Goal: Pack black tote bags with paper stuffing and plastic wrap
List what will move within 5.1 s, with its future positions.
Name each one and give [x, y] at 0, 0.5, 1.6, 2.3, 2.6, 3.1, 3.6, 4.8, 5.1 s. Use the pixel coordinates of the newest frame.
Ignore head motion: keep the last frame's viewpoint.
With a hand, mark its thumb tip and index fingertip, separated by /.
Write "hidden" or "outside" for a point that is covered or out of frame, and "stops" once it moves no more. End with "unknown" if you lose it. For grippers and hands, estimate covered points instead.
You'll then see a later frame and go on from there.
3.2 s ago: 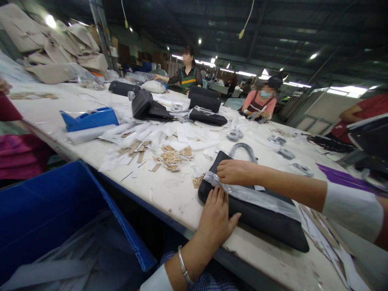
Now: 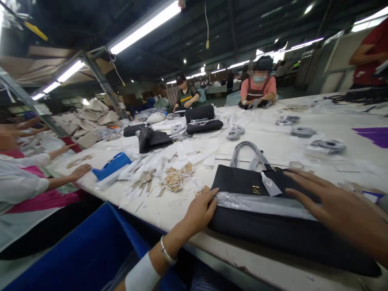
black tote bag with plastic-wrapped handles: [276, 213] [265, 210] [264, 233] [263, 233] [262, 233] [260, 232] [260, 230] [267, 237] [267, 237]
left hand: [215, 201]/[218, 189] [225, 177]/[228, 173] [251, 184]/[245, 180] [250, 180]/[247, 177] [250, 180]/[247, 179] [260, 172]/[253, 165] [253, 167]/[249, 155] [245, 181]/[257, 181] [244, 181]/[255, 181]
right hand: [290, 192]/[281, 174] [255, 197]/[251, 186] [264, 177]/[260, 175] [254, 175]/[257, 186] [255, 179]/[254, 176] [268, 179]/[260, 176] [264, 168]/[259, 171] [261, 194]/[254, 195] [263, 201]/[259, 204]

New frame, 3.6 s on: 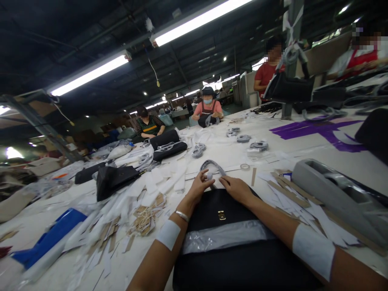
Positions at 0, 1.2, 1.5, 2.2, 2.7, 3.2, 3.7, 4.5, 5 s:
left hand: [213, 180]/[208, 169] [211, 195]/[221, 191] [211, 196]/[220, 191] [218, 197]/[223, 190] [222, 212]/[224, 204] [220, 253]/[213, 234] [213, 232]/[213, 215] [225, 266]/[219, 248] [218, 227]/[218, 217]
right hand: [220, 178]/[220, 182] [218, 205]/[216, 208] [220, 211]/[222, 215] [220, 187]/[222, 196] [221, 198]/[221, 204] [254, 242]/[253, 233] [240, 217]/[238, 208] [252, 254]/[255, 248] [241, 215]/[235, 202]

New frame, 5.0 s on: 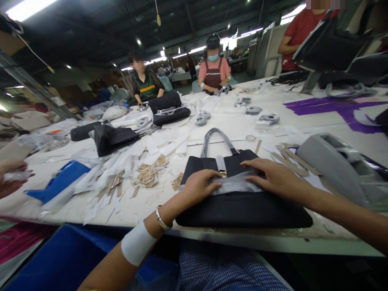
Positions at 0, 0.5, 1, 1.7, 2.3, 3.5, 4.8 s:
black tote bag with plastic-wrapped handles: [235, 192] [234, 195] [234, 195] [234, 195] [228, 192] [227, 188] [236, 180]
left hand: [221, 185]/[221, 177] [227, 204]/[225, 183] [228, 204]/[224, 182] [227, 195]/[226, 179] [212, 131]/[211, 129] [218, 135]/[216, 138] [223, 120]/[226, 117]
right hand: [246, 177]/[240, 166] [236, 197]/[229, 172] [221, 170]/[214, 161] [219, 136]/[215, 136] [219, 131]/[213, 134] [213, 133]/[208, 138] [237, 120]/[227, 121]

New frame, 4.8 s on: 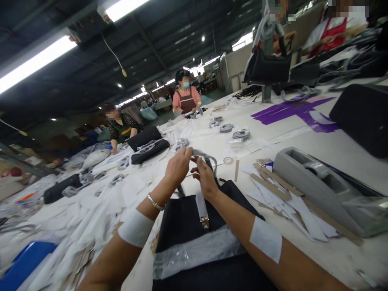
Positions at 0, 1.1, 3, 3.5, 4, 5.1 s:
black tote bag with plastic-wrapped handles: [207, 242] [205, 252] [212, 228] [212, 233] [212, 239] [202, 201]
coiled plastic-wrapped shoulder strap: [240, 135] [240, 135] [240, 135] [240, 135] hidden [217, 126]
left hand: [189, 157]/[192, 152] [195, 171]/[200, 168] [198, 177]/[199, 174] [197, 177]/[198, 174] [194, 177]/[195, 174] [187, 171]/[191, 171]

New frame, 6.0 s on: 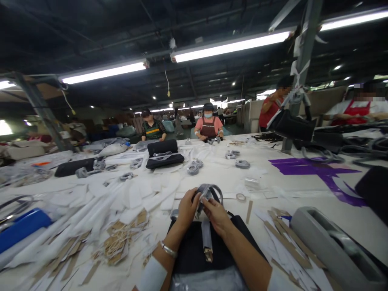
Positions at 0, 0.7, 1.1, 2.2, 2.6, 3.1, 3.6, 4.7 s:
black tote bag with plastic-wrapped handles: [213, 267] [212, 253] [213, 270] [211, 248] [212, 267] [213, 280] [211, 280] [219, 288]
coiled plastic-wrapped shoulder strap: [206, 196] [210, 198] [208, 196] [216, 196] [213, 193] [212, 193] [209, 192] [208, 194]
left hand: [199, 195]/[200, 191] [205, 203]/[206, 192] [202, 200]/[204, 188] [207, 202]/[209, 192] [204, 199]/[205, 193] stops
right hand: [202, 200]/[202, 198] [205, 203]/[206, 198] [206, 200]/[208, 196] [210, 197]/[209, 193] [206, 198]/[205, 193] [206, 198]/[206, 194] [208, 197]/[206, 195] [285, 243]/[284, 242]

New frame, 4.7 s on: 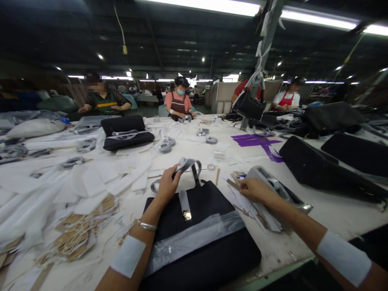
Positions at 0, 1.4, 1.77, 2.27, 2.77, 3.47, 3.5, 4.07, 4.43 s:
right hand: [241, 191]/[241, 190] [232, 199]/[233, 201] stops

